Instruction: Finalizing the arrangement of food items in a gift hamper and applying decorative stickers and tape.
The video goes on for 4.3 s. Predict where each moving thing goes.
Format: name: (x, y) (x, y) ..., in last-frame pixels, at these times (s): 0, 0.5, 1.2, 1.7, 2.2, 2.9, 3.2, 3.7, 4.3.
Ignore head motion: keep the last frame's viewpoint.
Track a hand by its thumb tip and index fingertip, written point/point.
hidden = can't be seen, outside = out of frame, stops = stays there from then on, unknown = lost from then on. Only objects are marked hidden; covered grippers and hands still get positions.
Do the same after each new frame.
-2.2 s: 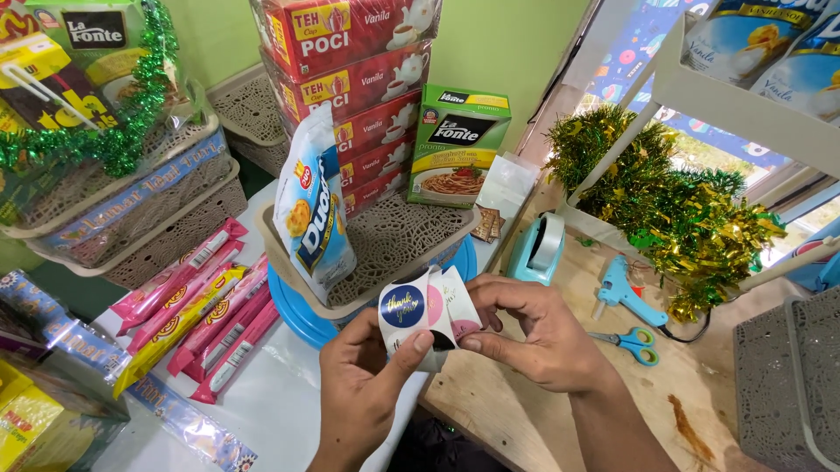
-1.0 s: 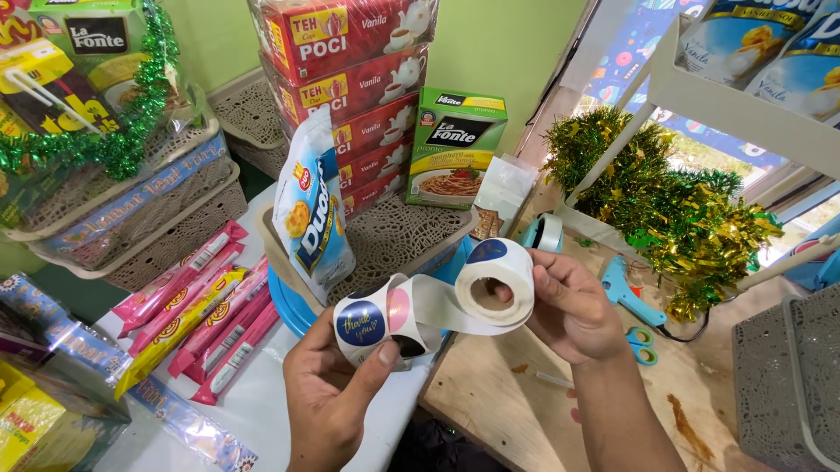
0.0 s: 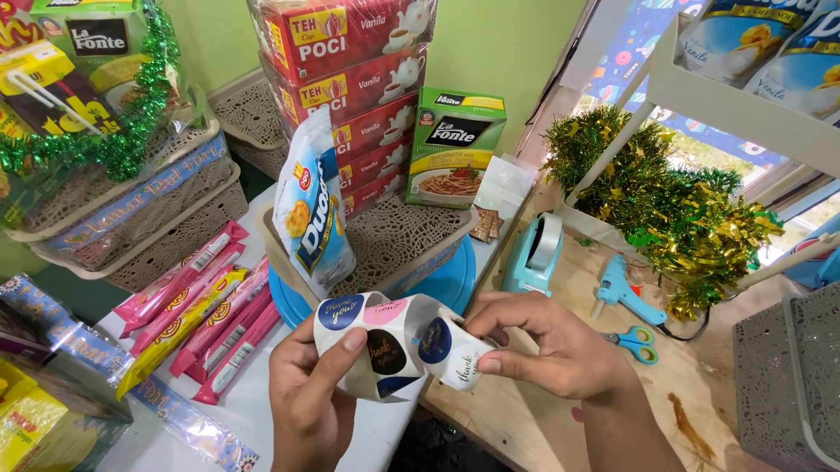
roll of thank-you stickers: (449, 350) (454, 318) (477, 306) (468, 332) (465, 326) (493, 285) (465, 302) (476, 288) (464, 377)
left hand: (359, 335)/(372, 306) (354, 332)/(355, 311) (466, 377)/(464, 377) (441, 375)/(434, 349) (437, 363)/(429, 335) (446, 392)/(387, 404) (477, 389)/(445, 344) (445, 360)/(438, 357) (403, 360)/(400, 342)
right hand: (479, 361)/(466, 355) (472, 346)/(469, 326) (505, 321)/(491, 303) (514, 359)/(492, 348) (477, 376)/(476, 343) (505, 315)/(502, 300) (485, 314)/(478, 312) (513, 275)/(492, 282) (494, 395)/(484, 380)

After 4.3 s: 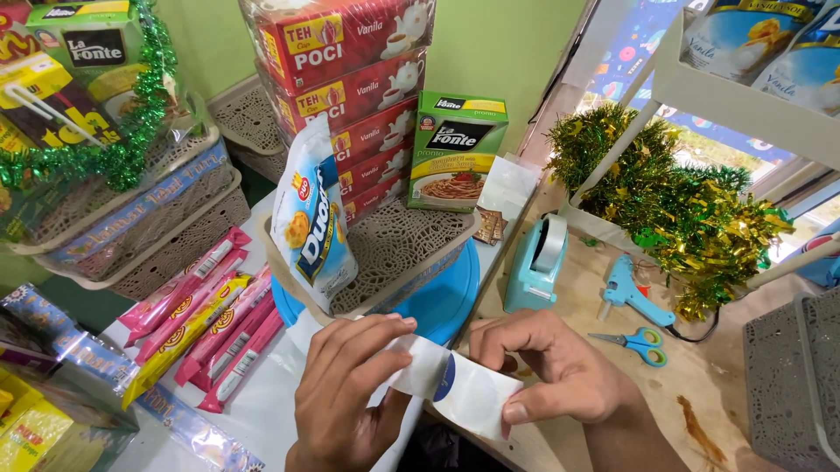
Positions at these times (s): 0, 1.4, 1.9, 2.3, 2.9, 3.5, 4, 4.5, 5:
roll of thank-you stickers: (472, 393) (451, 320) (422, 359) (244, 466) outside (175, 470) (172, 463) stops
left hand: (410, 376)/(407, 358) (405, 372)/(384, 316) (435, 388)/(421, 366) outside outside/(196, 469) outside/(171, 458) (340, 376)/(281, 336) (323, 359)/(291, 325) (315, 357)/(273, 321)
right hand: (505, 413)/(494, 396) (470, 359)/(465, 333) (431, 394)/(429, 365) (426, 457)/(423, 408) outside/(446, 445) (396, 465)/(393, 437) (428, 374)/(441, 365) (410, 399)/(432, 380) (410, 410)/(426, 393)

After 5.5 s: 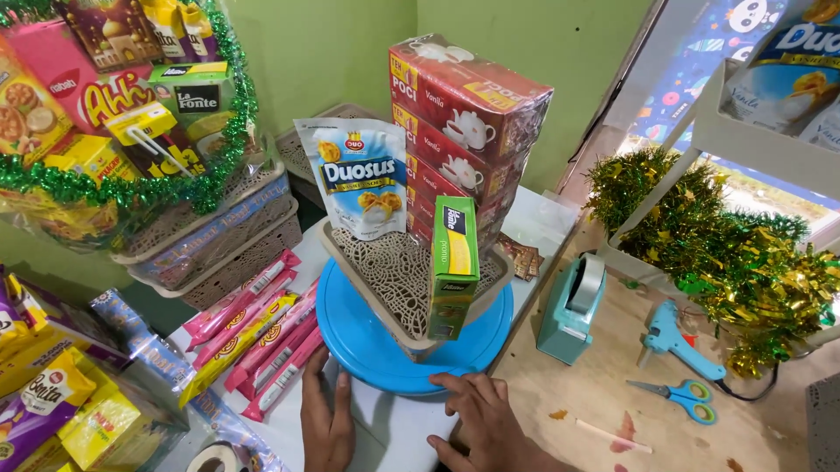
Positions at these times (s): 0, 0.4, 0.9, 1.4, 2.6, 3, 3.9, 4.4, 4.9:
right hand: (430, 441)/(449, 414) (435, 429)/(456, 401) (444, 411)/(462, 378) (446, 408)/(461, 373) (442, 419)/(451, 378) (448, 418)/(451, 387) (464, 399)/(459, 387) (451, 415)/(445, 411) (448, 409)/(449, 411)

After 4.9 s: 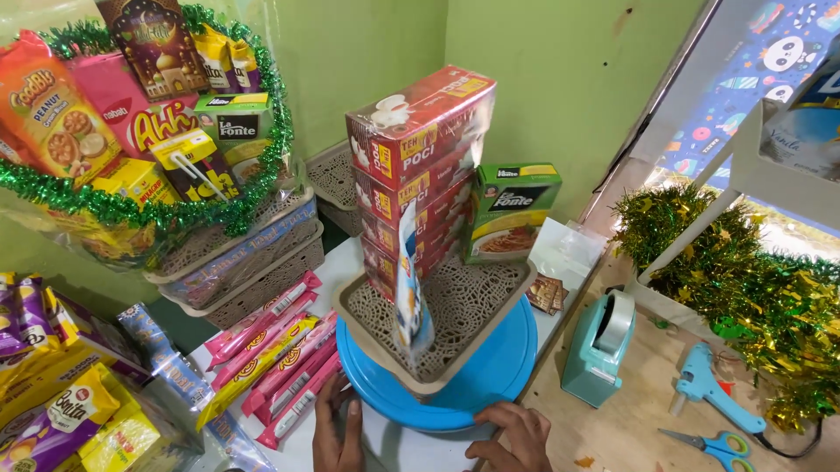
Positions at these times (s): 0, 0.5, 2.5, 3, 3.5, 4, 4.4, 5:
blue round turntable: (437, 350) (438, 352) (442, 372) stops
beige hamper basket with tea boxes, pasta box and snack pouch: (437, 315) (443, 314) (444, 334) stops
blue sandwich cookie packet: hidden hidden outside outside outside outside outside (491, 421)
right hand: (464, 452)/(466, 455) (452, 467)/(463, 470) (694, 400)/(685, 402) outside outside outside outside (528, 452)/(539, 365)

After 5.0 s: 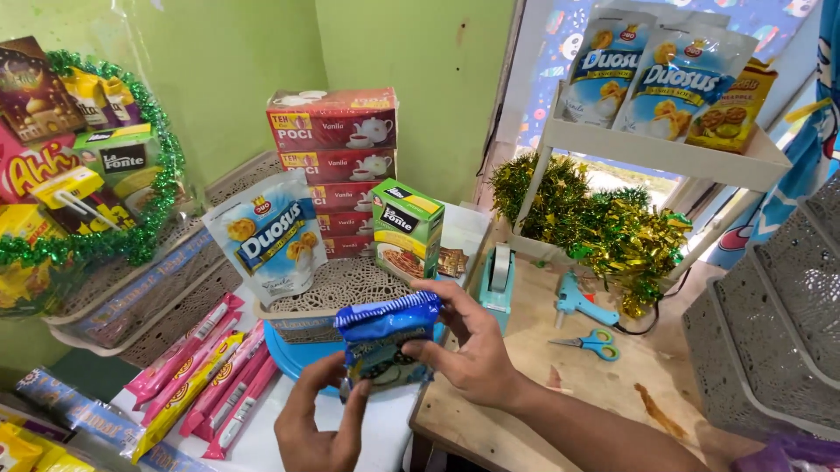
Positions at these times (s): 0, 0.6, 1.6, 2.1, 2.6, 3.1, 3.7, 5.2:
blue sandwich cookie packet: (387, 342) (333, 273) (335, 287) (339, 266) (337, 264) (341, 262) (350, 261) (351, 259)
left hand: (360, 379)/(344, 354) (320, 310)/(300, 295) (307, 316)/(294, 309) (310, 296)/(300, 301) (323, 289)/(311, 298) (332, 298)/(317, 296) (347, 318)/(326, 297) (348, 330)/(342, 323)
right hand: (409, 347)/(412, 289) (666, 113)/(704, 97) (656, 163)/(676, 163) (375, 388)/(382, 356) (356, 371)/(367, 345) (355, 367)/(360, 336) (370, 354)/(378, 334) (383, 353)/(392, 343)

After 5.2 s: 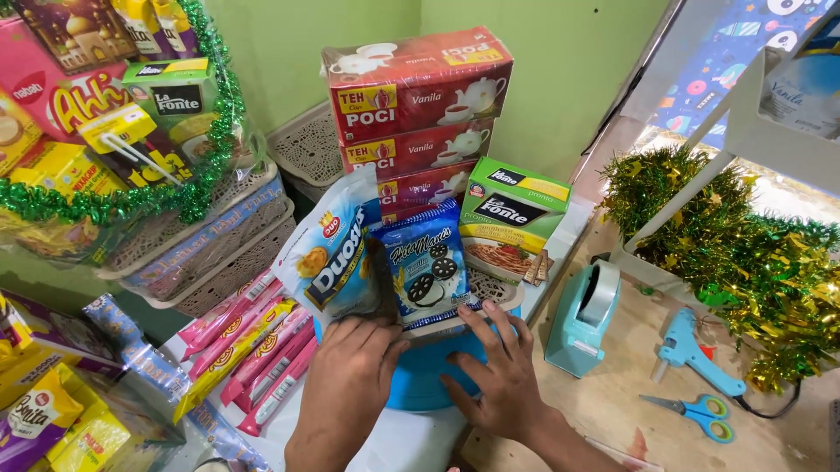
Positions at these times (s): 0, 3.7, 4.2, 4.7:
blue sandwich cookie packet: (424, 267) (403, 264) (422, 258) (419, 324)
left hand: (406, 344)/(400, 331) (443, 361)/(419, 344) (425, 289)/(375, 266) (411, 379)/(368, 314)
right hand: (441, 376)/(453, 364) (429, 404)/(443, 409) (426, 406)/(455, 419) (465, 447)/(472, 380)

